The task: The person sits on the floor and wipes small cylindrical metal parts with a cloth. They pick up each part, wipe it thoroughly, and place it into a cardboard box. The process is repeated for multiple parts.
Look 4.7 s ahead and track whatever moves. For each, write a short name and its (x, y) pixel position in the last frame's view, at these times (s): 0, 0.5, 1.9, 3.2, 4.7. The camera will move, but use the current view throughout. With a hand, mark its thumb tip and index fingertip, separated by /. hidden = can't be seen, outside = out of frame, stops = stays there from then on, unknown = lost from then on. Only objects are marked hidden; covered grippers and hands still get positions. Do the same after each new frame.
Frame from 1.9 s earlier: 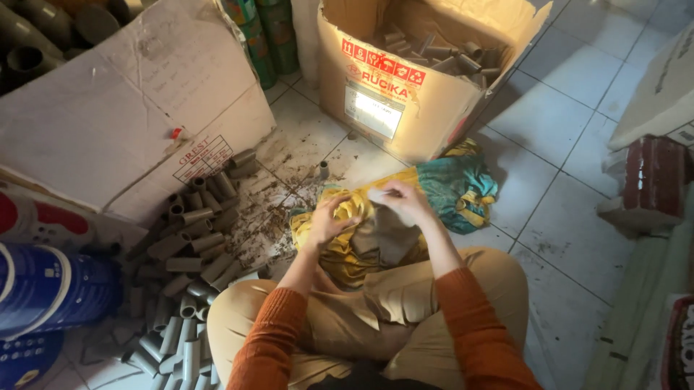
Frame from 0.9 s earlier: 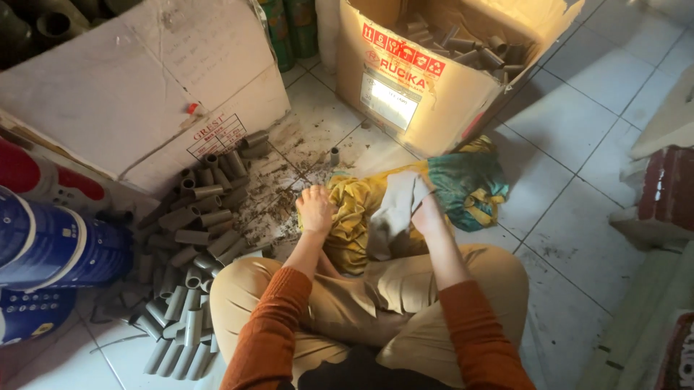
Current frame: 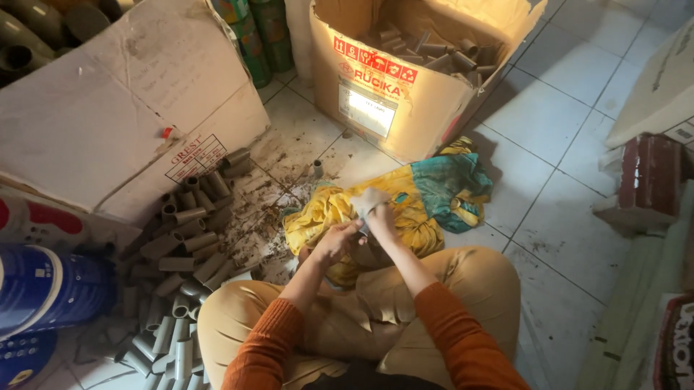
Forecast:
grey-brown rag: (372, 217) (356, 225) (340, 211) (359, 242) (352, 219)
short grey pipe piece: (359, 224) hidden hidden (331, 216) hidden
left hand: (364, 221)/(367, 221) (352, 218)/(351, 223) (350, 207)/(352, 214) (338, 207)/(333, 207) (357, 211)/(362, 216)
right hand: (368, 202)/(365, 207) (359, 220)/(355, 205) (345, 217)/(339, 206) (347, 235)/(346, 232) (358, 201)/(357, 195)

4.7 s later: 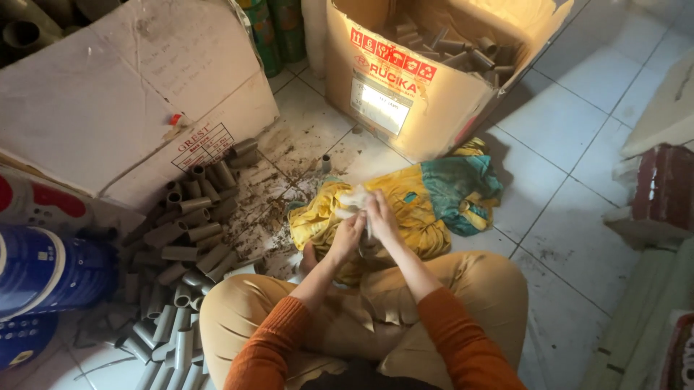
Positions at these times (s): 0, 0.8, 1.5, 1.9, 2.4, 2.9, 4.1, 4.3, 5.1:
grey-brown rag: (361, 214) (359, 229) (404, 219) stops
yellow and teal cloth: (410, 206) (410, 206) (410, 206) (410, 206) (410, 206) (410, 206) (395, 214) (397, 213) (402, 213)
short grey pipe piece: hidden (345, 224) (353, 208) (354, 221) (473, 66) hidden hidden hidden hidden
short grey pipe piece: (244, 147) (244, 147) (244, 147) (244, 147) (244, 147) (241, 147) (288, 203) (324, 222) (329, 213)
left hand: (366, 207)/(371, 212) (345, 204)/(344, 209) (345, 199)/(350, 203) (312, 191)/(311, 191) (316, 191)/(318, 190) (244, 156)/(232, 155) (307, 201)/(292, 201) (333, 212)/(328, 214) (340, 210)/(328, 206)
right hand: (368, 197)/(367, 191) (346, 230)/(351, 229) (370, 212)/(373, 195) (352, 225)/(351, 214) (466, 79)/(481, 48) (461, 85)/(471, 74) (347, 195)/(349, 189) (346, 202)/(345, 197) (356, 215)/(360, 207)

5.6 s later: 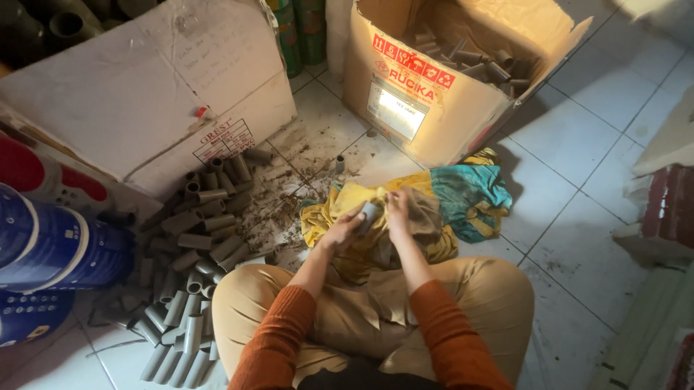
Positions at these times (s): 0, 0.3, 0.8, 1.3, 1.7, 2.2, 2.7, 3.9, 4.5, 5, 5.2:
grey-brown rag: (422, 217) (422, 217) (422, 217) (422, 217) (422, 217) (407, 229) (403, 233) (376, 221) (392, 218) (360, 230) (357, 231)
short grey pipe piece: (367, 216) (347, 198) (346, 211) (357, 226) (298, 193) (344, 209) (346, 204) (351, 211) (366, 224) hidden hidden
left hand: (368, 215)/(369, 203) (342, 202)/(340, 203) (359, 212)/(353, 202) (361, 214)/(361, 211) (311, 191)/(298, 185) (336, 199)/(333, 189) (338, 195)/(339, 187) (346, 194)/(354, 202) (359, 205)/(368, 216) (355, 223)/(358, 225) (357, 223)/(362, 224)
right hand: (387, 193)/(387, 191) (350, 228)/(355, 210) (356, 230)/(361, 215) (355, 209)/(354, 202) (358, 240)/(345, 223) (418, 200)/(417, 198) (409, 198)/(413, 192) (381, 203)/(380, 200) (385, 198)/(395, 197) (353, 238)/(357, 225) (353, 239)/(352, 232)

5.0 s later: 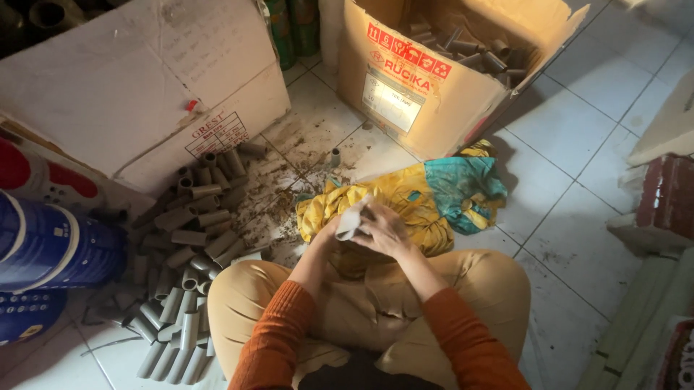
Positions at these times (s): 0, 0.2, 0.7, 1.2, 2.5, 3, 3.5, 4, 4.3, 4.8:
grey-brown rag: (356, 225) (353, 227) (376, 238) (369, 227) (377, 226) (363, 211) (388, 238) (374, 210) (364, 219) (366, 242)
short grey pipe piece: hidden hidden hidden (346, 205) (367, 212) (341, 205) (376, 221) (357, 198) (353, 206) (360, 216)
left hand: (351, 218)/(354, 221) (353, 219)/(358, 220) (371, 219)/(366, 223) (321, 195)/(335, 206) (373, 224)/(358, 209) (351, 203)/(342, 206) (378, 233)/(373, 226) (347, 197)/(355, 200) (340, 194)/(337, 201) (353, 205)/(349, 210)
right hand: (348, 234)/(353, 220) (349, 235)/(348, 228) (369, 217)/(366, 224) (379, 210)/(375, 205) (370, 204)/(377, 203) (349, 213)/(361, 200) (369, 211)/(370, 218) (366, 201)/(369, 194) (359, 217)/(366, 213) (359, 218)/(365, 227)

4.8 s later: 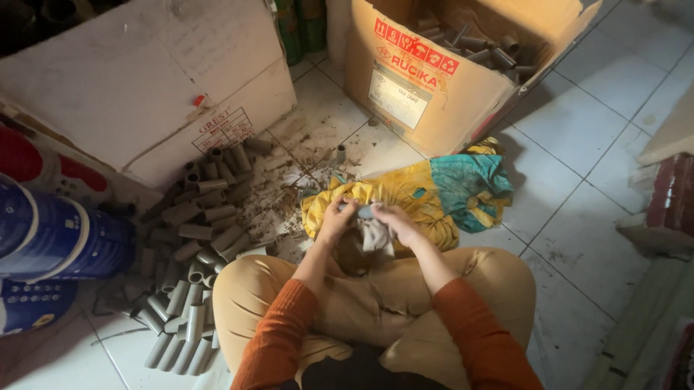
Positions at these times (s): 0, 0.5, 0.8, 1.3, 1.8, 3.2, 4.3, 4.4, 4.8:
grey-brown rag: (372, 235) (350, 214) (375, 231) (352, 227) stops
short grey pipe piece: (365, 211) (369, 208) (371, 206) (360, 206) (440, 103) hidden hidden hidden hidden
short grey pipe piece: (258, 145) (258, 145) (258, 145) (258, 145) (258, 145) (320, 177) (353, 195) (355, 200) (322, 185)
left hand: (359, 200)/(355, 205) (350, 204)/(354, 215) (368, 211)/(372, 208) (346, 192)/(355, 202) (305, 186)/(303, 184) (333, 200)/(314, 170) (360, 217)/(344, 185) (361, 218)/(346, 184) (338, 201)/(315, 184)
right hand: (364, 213)/(371, 222) (353, 216)/(350, 209) (373, 186)/(372, 196) (358, 210)/(363, 186) (429, 125)/(427, 108) (336, 176)/(338, 176) (356, 182)/(353, 188) (357, 182)/(356, 186) (364, 191)/(367, 192)

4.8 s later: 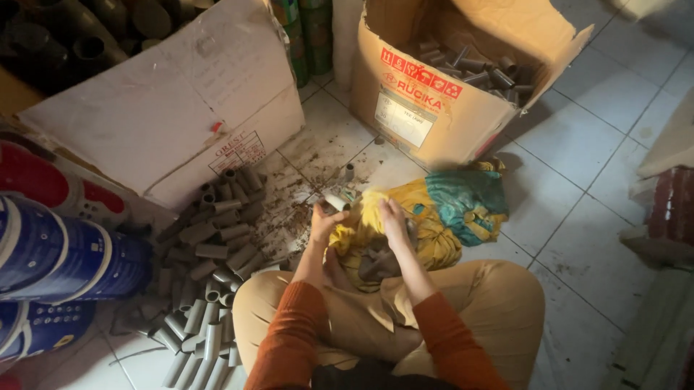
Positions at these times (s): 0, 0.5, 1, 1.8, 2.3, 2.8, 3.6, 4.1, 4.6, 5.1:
grey-brown rag: (380, 258) (380, 258) (380, 258) (380, 258) (380, 258) (406, 233) (406, 220) (409, 246) (399, 245) (434, 215)
short grey pipe piece: (335, 202) (336, 203) (339, 204) (342, 216) (282, 209) (357, 206) (370, 217) (380, 229) (375, 221) (366, 219)
left hand: (351, 216)/(328, 201) (343, 203)/(330, 197) (348, 206)/(331, 197) (345, 222)/(350, 212) (297, 211)/(287, 215) (357, 210)/(351, 202) (361, 211)/(358, 214) (388, 235)/(387, 218) (381, 232)/(378, 210) (359, 207)/(362, 205)
right hand: (376, 205)/(378, 206) (356, 227)/(348, 219) (353, 229)/(349, 225) (358, 233)/(357, 225) (343, 229)/(333, 215) (410, 205)/(409, 214) (389, 221)/(388, 214) (378, 217)/(377, 224) (396, 213)/(389, 213) (419, 204)/(415, 192)

